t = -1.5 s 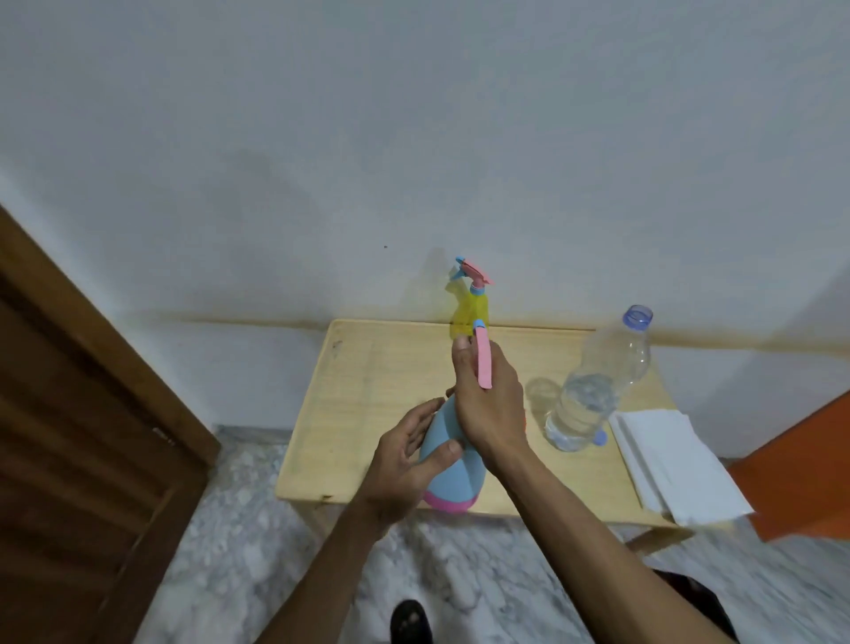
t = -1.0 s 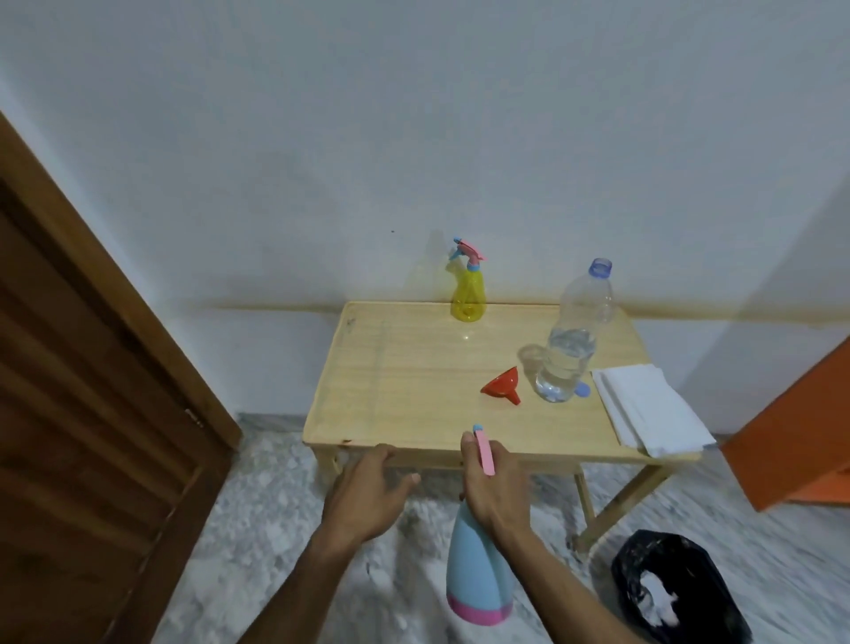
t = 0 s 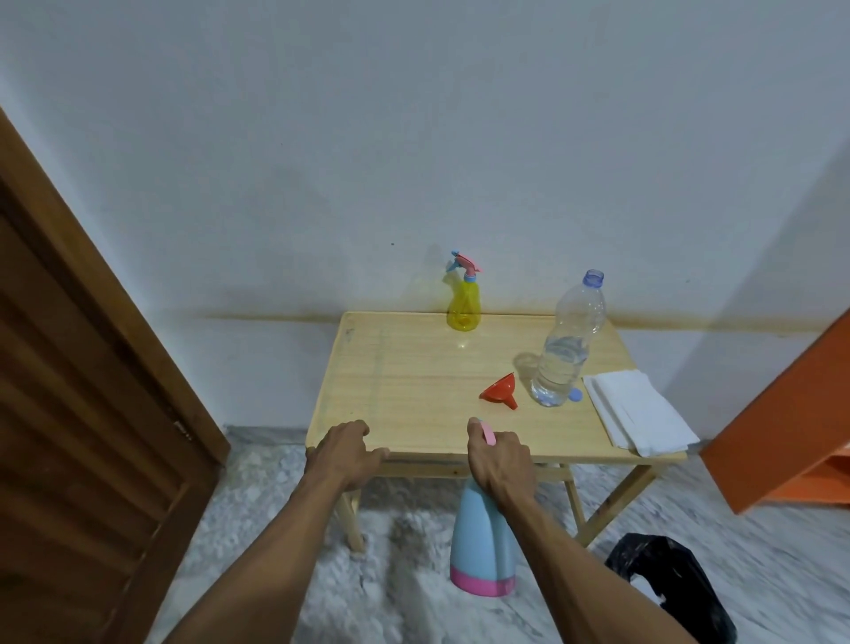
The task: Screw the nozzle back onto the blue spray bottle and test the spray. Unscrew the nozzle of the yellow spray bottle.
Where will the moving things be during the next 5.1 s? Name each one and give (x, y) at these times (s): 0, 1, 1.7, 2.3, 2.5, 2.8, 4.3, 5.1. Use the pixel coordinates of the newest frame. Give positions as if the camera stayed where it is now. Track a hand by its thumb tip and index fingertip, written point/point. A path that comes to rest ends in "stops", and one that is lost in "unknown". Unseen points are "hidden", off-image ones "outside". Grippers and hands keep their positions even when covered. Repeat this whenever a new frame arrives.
blue spray bottle: (482, 531) (450, 545) (514, 413) (460, 370) (441, 342) (423, 304) (407, 305) (407, 305)
left hand: (387, 444)/(364, 425) (359, 462)/(337, 456) (494, 434)/(471, 395) (483, 392)/(456, 357) (459, 359)/(438, 329) (432, 313)/(422, 277) (418, 322)/(399, 319) (476, 298)/(461, 286)
right hand: (480, 418)/(483, 450) (422, 431)/(433, 476) (523, 317)/(509, 351) (457, 326)/(464, 315) (437, 308)/(444, 293) (421, 274)/(427, 265) (438, 268)/(450, 255) (464, 267)/(470, 264)

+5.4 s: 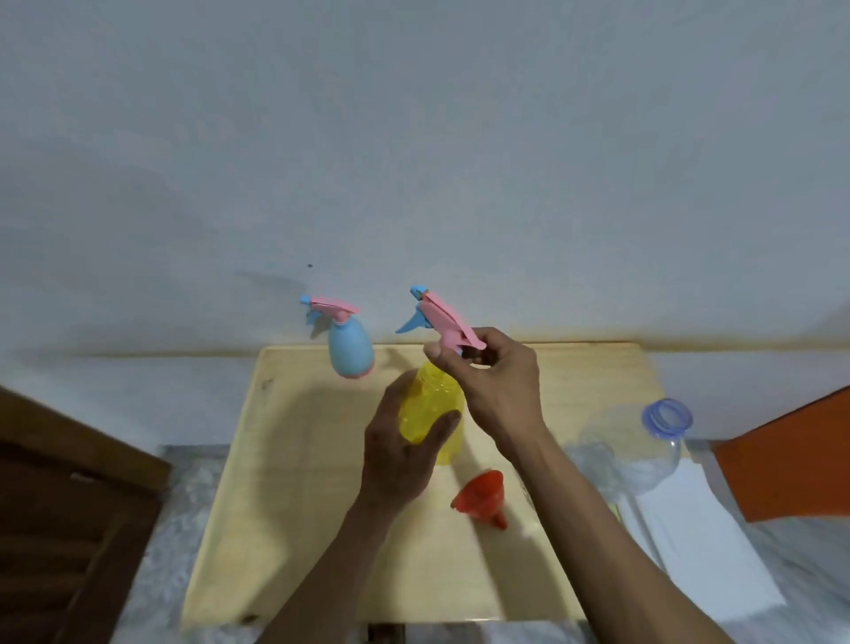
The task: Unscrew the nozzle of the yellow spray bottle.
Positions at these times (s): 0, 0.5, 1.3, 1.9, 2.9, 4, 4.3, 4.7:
yellow spray bottle: (433, 409) (480, 537) (385, 556) (329, 573) (285, 540) (366, 486) (372, 491) (371, 492)
pink and blue spray nozzle: (445, 321) (481, 426) (328, 438) (286, 443) (474, 359) (412, 433) (411, 436) (415, 451)
left hand: (453, 413)/(418, 376) (523, 575)/(474, 504) (388, 587)/(362, 514) (310, 614)/(303, 520) (280, 592)/(241, 506) (387, 497)/(352, 459) (392, 506)/(359, 465) (389, 511)/(356, 469)
right hand: (431, 346)/(447, 342) (460, 463)/(495, 460) (352, 481)/(370, 446) (262, 502)/(273, 470) (465, 386)/(466, 379) (415, 438)/(430, 445) (416, 444)/(437, 450) (457, 474)/(483, 452)

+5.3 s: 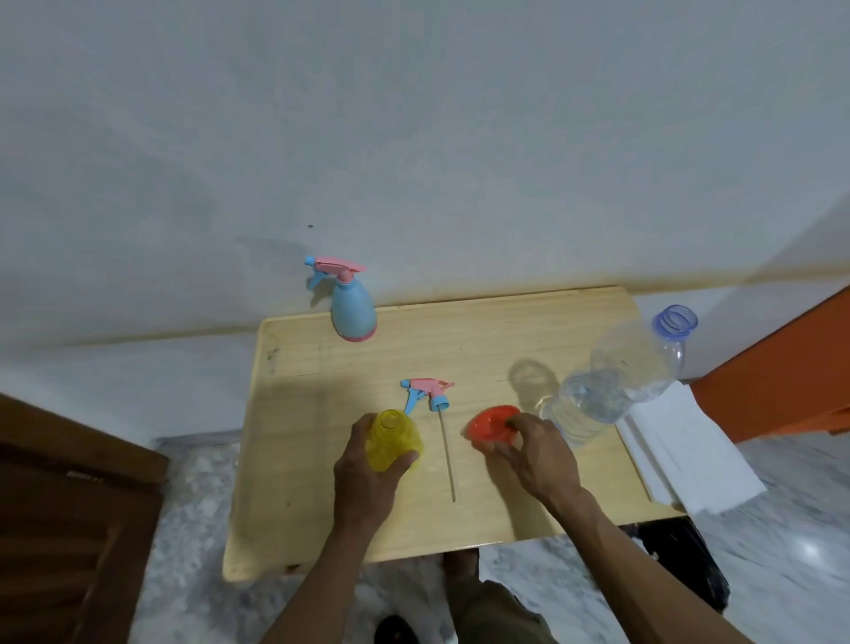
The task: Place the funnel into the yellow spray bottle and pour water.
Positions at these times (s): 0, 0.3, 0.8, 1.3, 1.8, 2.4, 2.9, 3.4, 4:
yellow spray bottle: (393, 441) (393, 438) (390, 441) (389, 449) (390, 451) (402, 455) stops
red funnel: (493, 428) (443, 365) (393, 386) (389, 408) stops
clear plastic water bottle: (615, 378) (615, 378) (615, 378) (615, 378) (615, 378) (615, 382) (596, 365) (591, 330) (533, 394)
left hand: (416, 453)/(380, 418) (416, 452)/(378, 416) (415, 451)/(377, 418) (415, 454)/(378, 420) (413, 465)/(354, 408) (427, 443)/(353, 382) (422, 428)/(355, 388) (424, 427)/(355, 386) (427, 429)/(359, 383)
right hand: (482, 441)/(498, 430) (446, 388)/(459, 370) (404, 417)/(411, 387) (409, 448)/(407, 408) (444, 433)/(448, 387) (569, 390)/(677, 364) (568, 371)/(640, 334) (569, 348)/(671, 241) (498, 413)/(472, 322)

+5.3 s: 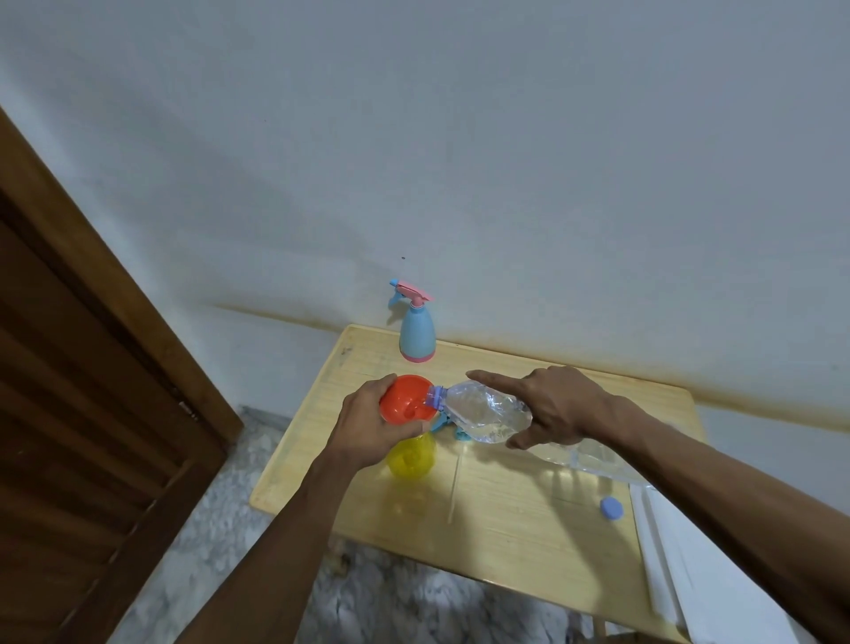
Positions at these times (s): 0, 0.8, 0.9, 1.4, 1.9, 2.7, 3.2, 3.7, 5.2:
red funnel: (408, 401) (408, 400) (408, 401) (409, 400) (409, 401) (408, 400) (408, 401) (409, 401) (513, 455)
clear plastic water bottle: (545, 432) (544, 431) (544, 430) (528, 445) (581, 427) (611, 445) (611, 445) (611, 444) (619, 430)
left hand: (431, 423)/(401, 374) (430, 422)/(398, 371) (430, 422)/(398, 370) (430, 424)/(394, 371) (430, 426)/(395, 373) (428, 424)/(392, 373) (426, 426)/(391, 374) (428, 423)/(393, 373) (523, 487)/(508, 432)
right hand: (506, 435)/(473, 365) (508, 436)/(473, 364) (507, 438)/(473, 365) (487, 444)/(499, 357) (548, 426)/(620, 374) (567, 444)/(653, 416) stops

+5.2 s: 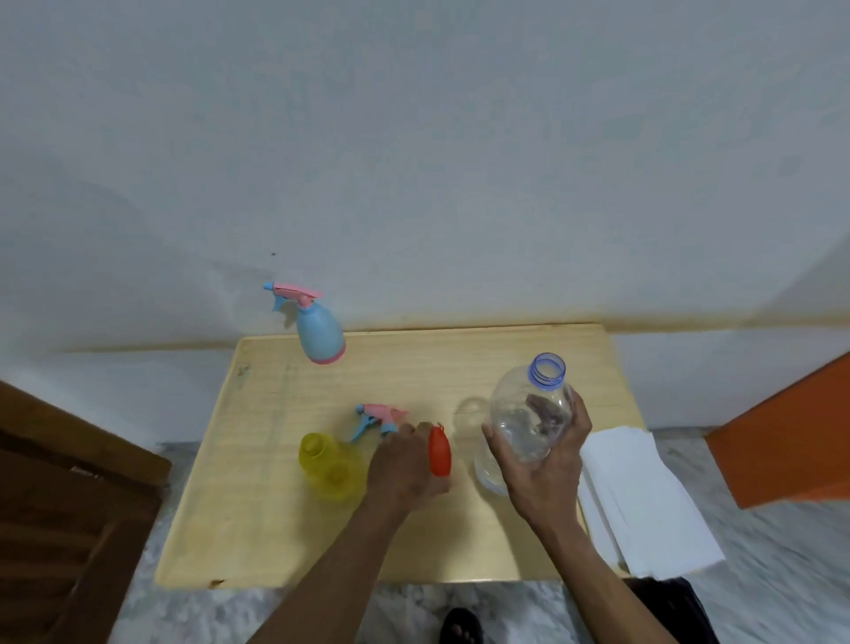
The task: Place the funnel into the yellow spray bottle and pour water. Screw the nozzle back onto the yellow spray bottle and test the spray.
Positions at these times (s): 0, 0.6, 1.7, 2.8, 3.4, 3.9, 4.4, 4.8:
yellow spray bottle: (331, 466) (331, 466) (331, 466) (315, 418) (337, 396) (331, 391) (328, 401) (333, 390)
pink and blue spray nozzle: (381, 416) (381, 416) (378, 413) (417, 227) (369, 109) (342, 174) (319, 275) (333, 264)
red funnel: (437, 451) (448, 461) hidden (421, 471) stops
clear plastic water bottle: (523, 422) (529, 414) (495, 433) stops
left hand: (453, 481)/(430, 424) (459, 485)/(440, 424) (331, 490)/(295, 440) (314, 426)/(295, 388) (341, 406)/(328, 354) (333, 397)/(321, 348) (320, 388)/(319, 343) (324, 376)/(324, 332)
right hand: (486, 436)/(560, 385) (483, 440)/(555, 390) (371, 418)/(395, 419) (389, 260)/(399, 258) (334, 170)/(338, 150) (312, 233)/(308, 204) (287, 325)/(283, 299) (291, 307)/(289, 288)

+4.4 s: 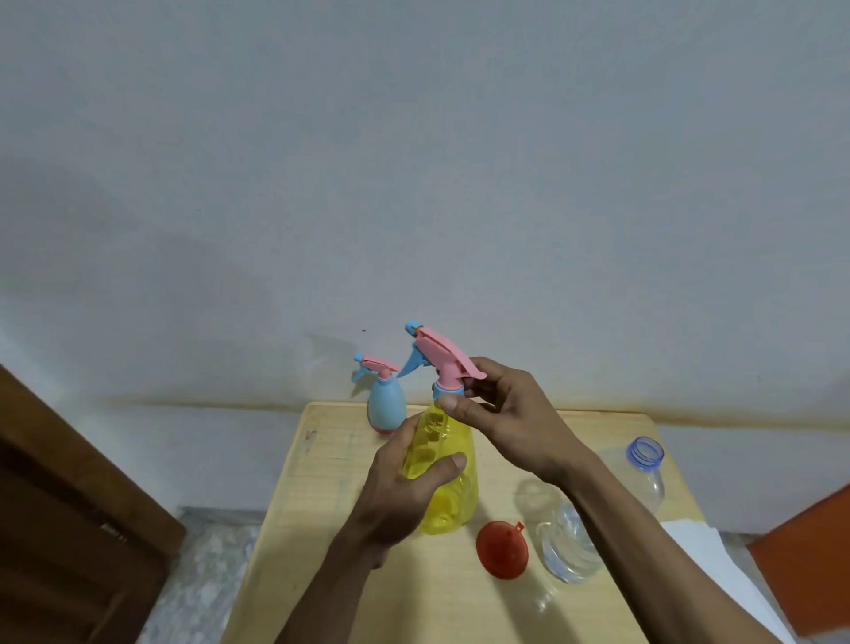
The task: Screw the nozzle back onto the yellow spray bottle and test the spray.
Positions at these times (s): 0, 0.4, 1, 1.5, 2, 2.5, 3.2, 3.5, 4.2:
yellow spray bottle: (442, 467) (449, 458) (462, 445) (465, 433) (464, 434) (460, 435) (457, 439) (457, 436) (457, 443)
pink and blue spray nozzle: (444, 356) (460, 348) (472, 327) (484, 317) (474, 331) (458, 318) (465, 319) (468, 318) (488, 327)
left hand: (462, 454)/(453, 414) (470, 443)/(459, 405) (476, 425)/(468, 397) (482, 409)/(473, 381) (479, 410)/(474, 384) (475, 414)/(467, 385) (471, 417)/(466, 390) (476, 418)/(463, 386) (484, 433)/(462, 389)
right hand: (444, 398)/(438, 375) (452, 383)/(447, 367) (472, 358)/(456, 345) (476, 349)/(461, 338) (468, 350)/(457, 340) (469, 348)/(457, 345) (470, 323)/(455, 306) (470, 319)/(457, 316) (468, 315)/(450, 337)

